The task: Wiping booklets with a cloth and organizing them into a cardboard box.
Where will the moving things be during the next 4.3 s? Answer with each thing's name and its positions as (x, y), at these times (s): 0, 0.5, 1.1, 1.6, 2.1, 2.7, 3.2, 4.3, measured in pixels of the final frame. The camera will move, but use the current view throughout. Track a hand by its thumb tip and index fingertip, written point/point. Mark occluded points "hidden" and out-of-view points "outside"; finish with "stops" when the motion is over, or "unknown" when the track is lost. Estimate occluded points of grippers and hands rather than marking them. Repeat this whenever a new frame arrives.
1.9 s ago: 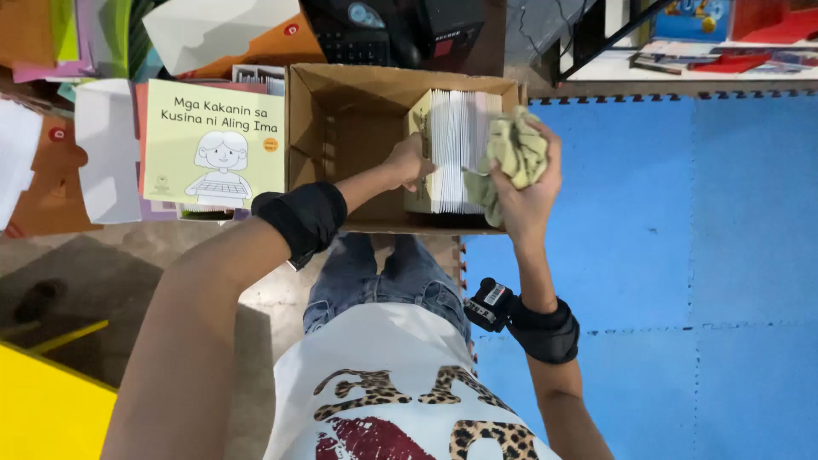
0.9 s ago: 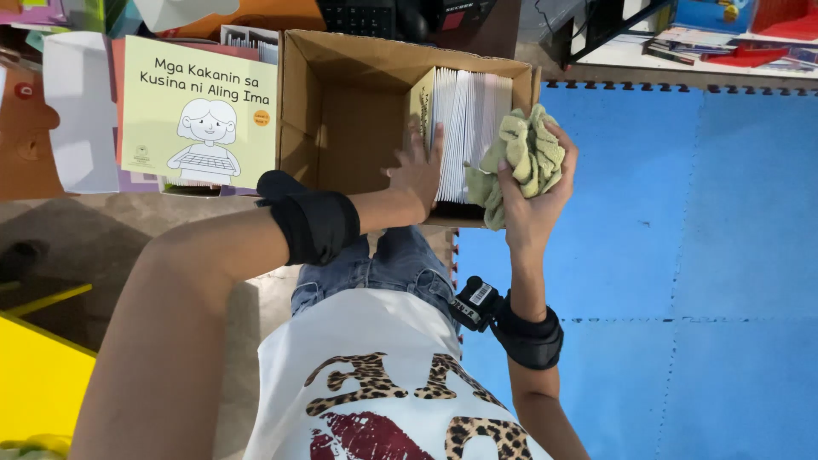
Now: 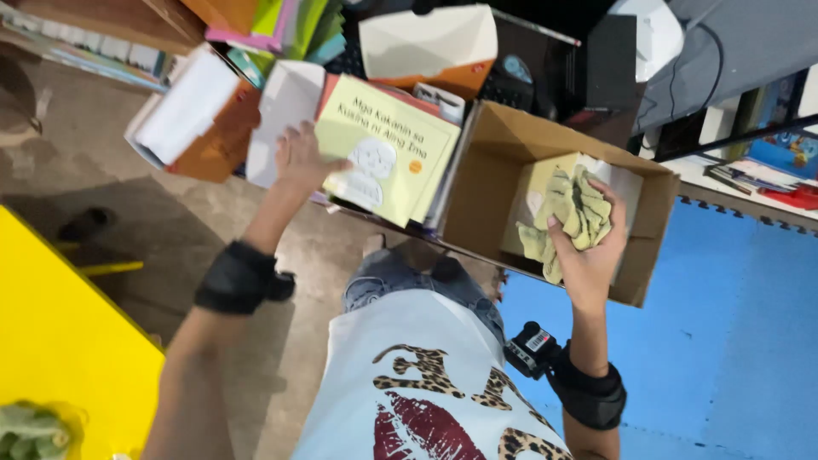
green cloth: (570, 215) (450, 128) (363, 125) (398, 132) (423, 132) (392, 196) (428, 133) (493, 160)
yellow Mga Kakanin booklet: (386, 149) (336, 139) (325, 158) (298, 146) (270, 133) (256, 99) (293, 144) (400, 178)
left hand: (348, 168)/(305, 126) (307, 157)/(314, 116) (294, 165)/(336, 142) (287, 157)/(335, 136) (277, 136)/(324, 116) (296, 136)/(297, 83) (318, 200)/(335, 150) (349, 231)/(375, 178)
right hand: (552, 219)/(590, 185) (431, 140)/(459, 106) (335, 145)/(367, 101) (358, 154)/(394, 105) (380, 153)/(411, 111) (361, 186)/(377, 161) (388, 138)/(436, 107) (440, 173)/(473, 146)

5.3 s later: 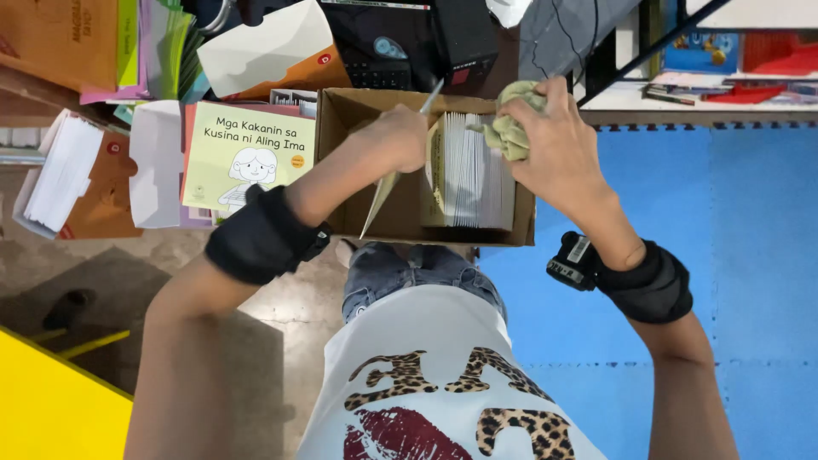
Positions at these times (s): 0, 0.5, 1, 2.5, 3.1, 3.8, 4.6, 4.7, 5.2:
green cloth: (515, 120) (509, 132) (505, 138) (497, 161) (495, 169) (491, 191) (245, 181) (223, 158) (185, 189)
yellow Mga Kakanin booklet: (399, 164) (418, 168) (424, 170) hidden hidden hidden hidden hidden hidden
yellow Mga Kakanin booklet: (249, 158) (249, 158) (249, 158) (249, 158) (249, 158) (249, 158) (189, 199) (190, 187) (179, 181)
upright bunch of booklets: (473, 172) (473, 172) (473, 172) (452, 170) (461, 169) (465, 190) stops
left hand: (408, 150)/(409, 139) (419, 179)/(402, 142) (438, 220)/(424, 158) (424, 179)/(397, 143) (441, 168)/(444, 144) (410, 180)/(388, 139) (138, 217)/(120, 169) (137, 212)/(112, 160) (57, 189)/(114, 156)
right hand: (517, 155)/(506, 115) (508, 164)/(504, 126) (503, 167)/(498, 136) (494, 191)/(490, 154) (492, 193)/(487, 160) (487, 219)/(478, 178) (242, 211)/(228, 166) (220, 184)/(208, 137) (174, 203)/(150, 169)

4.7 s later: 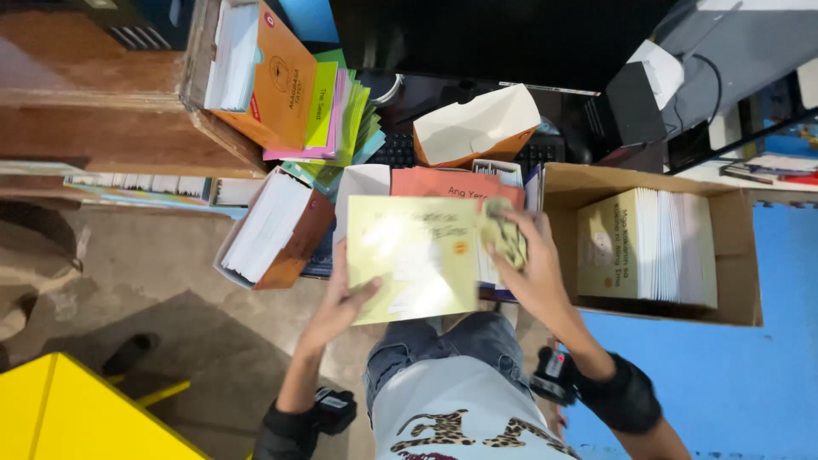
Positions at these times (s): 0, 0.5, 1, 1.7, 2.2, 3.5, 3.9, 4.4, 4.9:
green cloth: (502, 236) (483, 263) (462, 268) (495, 307) (597, 291) (584, 262) (766, 256) (775, 190) (622, 228)
yellow Mga Kakanin booklet: (413, 258) (425, 259) (421, 253) (426, 272) (481, 287) (542, 278) (774, 211) (743, 234) (624, 281)
left hand: (381, 281)/(360, 234) (357, 262)/(376, 232) (346, 261)/(371, 224) (377, 254)/(385, 212) (417, 307)/(409, 250) (467, 313)/(484, 264) (640, 312)/(707, 278) (728, 255)/(721, 233) (584, 260)/(572, 256)
right hand: (490, 257)/(493, 219) (454, 274)/(463, 247) (453, 305)/(446, 281) (473, 330)/(486, 308) (544, 288)/(573, 257) (539, 264)/(583, 243) (675, 252)/(788, 225) (734, 218)/(757, 177) (613, 251)/(625, 217)

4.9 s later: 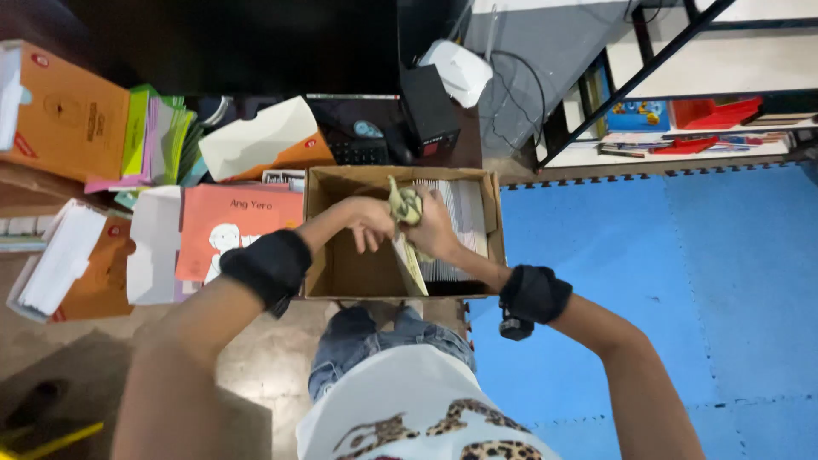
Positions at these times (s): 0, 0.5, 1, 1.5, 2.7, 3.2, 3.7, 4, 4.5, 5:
green cloth: (405, 204) (446, 195) (464, 193) (479, 194) (241, 253) (194, 205) (95, 229) (195, 223) (214, 228) (214, 230)
yellow Mga Kakanin booklet: (409, 256) (405, 237) (402, 234) stops
orange Ang Yero booklet: (243, 230) (243, 230) (243, 230) (243, 230) (269, 224) (204, 233) (208, 232) (174, 234) (185, 230) (174, 224)
left hand: (393, 238)/(393, 234) (412, 228)/(411, 212) (411, 222)/(402, 195) (416, 219)/(401, 202) (227, 241)/(201, 217) (176, 262)/(167, 211) (148, 283)/(152, 225) (114, 285)/(128, 221) (128, 279)/(143, 223) (123, 268)/(137, 207)
right hand: (400, 228)/(405, 193) (438, 207)/(447, 182) (454, 203)/(465, 179) (465, 198)/(478, 171) (240, 267)/(239, 231) (181, 229)/(206, 187) (87, 270)/(75, 210) (185, 254)/(169, 229) (206, 260)/(186, 228) (224, 285)/(177, 243)

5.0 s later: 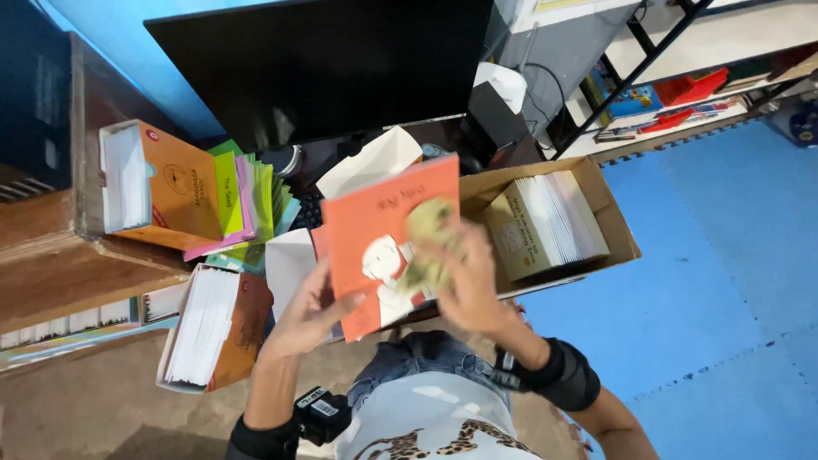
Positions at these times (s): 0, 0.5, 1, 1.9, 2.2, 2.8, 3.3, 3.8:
green cloth: (431, 243) (443, 277) (499, 200) (396, 274) (581, 193) (623, 192) (663, 212) (647, 226)
orange Ang Yero booklet: (391, 247) (405, 237) (409, 249) (447, 218) (491, 263) (604, 163) (514, 208) (507, 211)
left hand: (362, 295)/(354, 237) (383, 263)/(381, 216) (374, 294)/(379, 245) (392, 311)/(388, 262) (417, 288)/(440, 252) (578, 119)/(563, 161) (506, 235)/(509, 246) (517, 229)/(509, 231)
right hand: (440, 294)/(412, 259) (430, 316)/(427, 277) (462, 219)/(502, 183) (395, 308)/(389, 282) (531, 239)/(574, 185) (598, 216)/(623, 189) (651, 232)/(663, 201) (640, 245)/(646, 215)

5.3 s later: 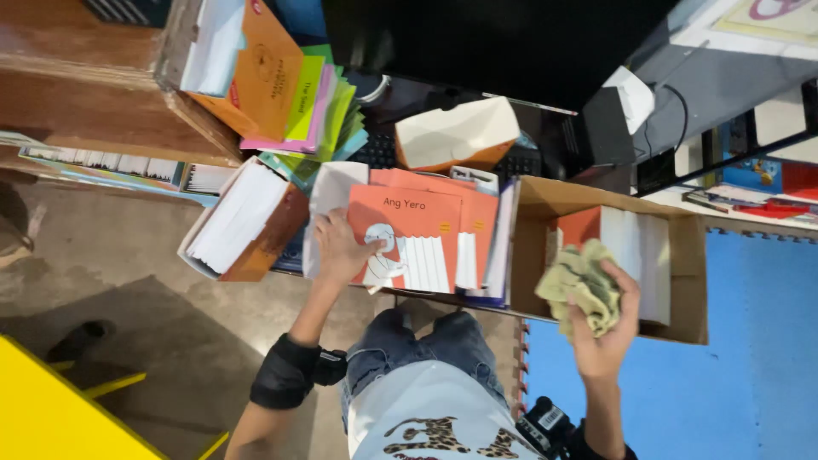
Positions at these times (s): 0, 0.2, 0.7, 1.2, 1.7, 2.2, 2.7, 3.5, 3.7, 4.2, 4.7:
green cloth: (582, 286) (516, 270) (412, 242) (413, 235) (440, 230) (449, 218) (463, 219) (458, 243) (478, 239) (515, 216) (437, 279)
orange Ang Yero booklet: (404, 239) (398, 249) (407, 252) (429, 247) (420, 260) (410, 246) (409, 241) (406, 234) (413, 248) (411, 259) (400, 254)
left hand: (381, 246)/(341, 209) (370, 247)/(346, 222) (382, 240)/(391, 212) (376, 233)/(385, 209) (368, 240)/(379, 206) (355, 237)/(365, 202) (350, 231)/(358, 198) (415, 291)/(414, 223) (397, 278)/(409, 231) (361, 284)/(374, 230) (348, 311)/(365, 260)
right hand: (569, 299)/(608, 267) (506, 287)/(573, 246) (396, 265)/(418, 225) (396, 246)/(421, 213) (412, 238)/(449, 209) (425, 223)/(456, 196) (434, 229)/(458, 200) (418, 260)/(450, 202) (434, 248)/(468, 202) (494, 230)/(520, 198) (409, 294)/(421, 268)

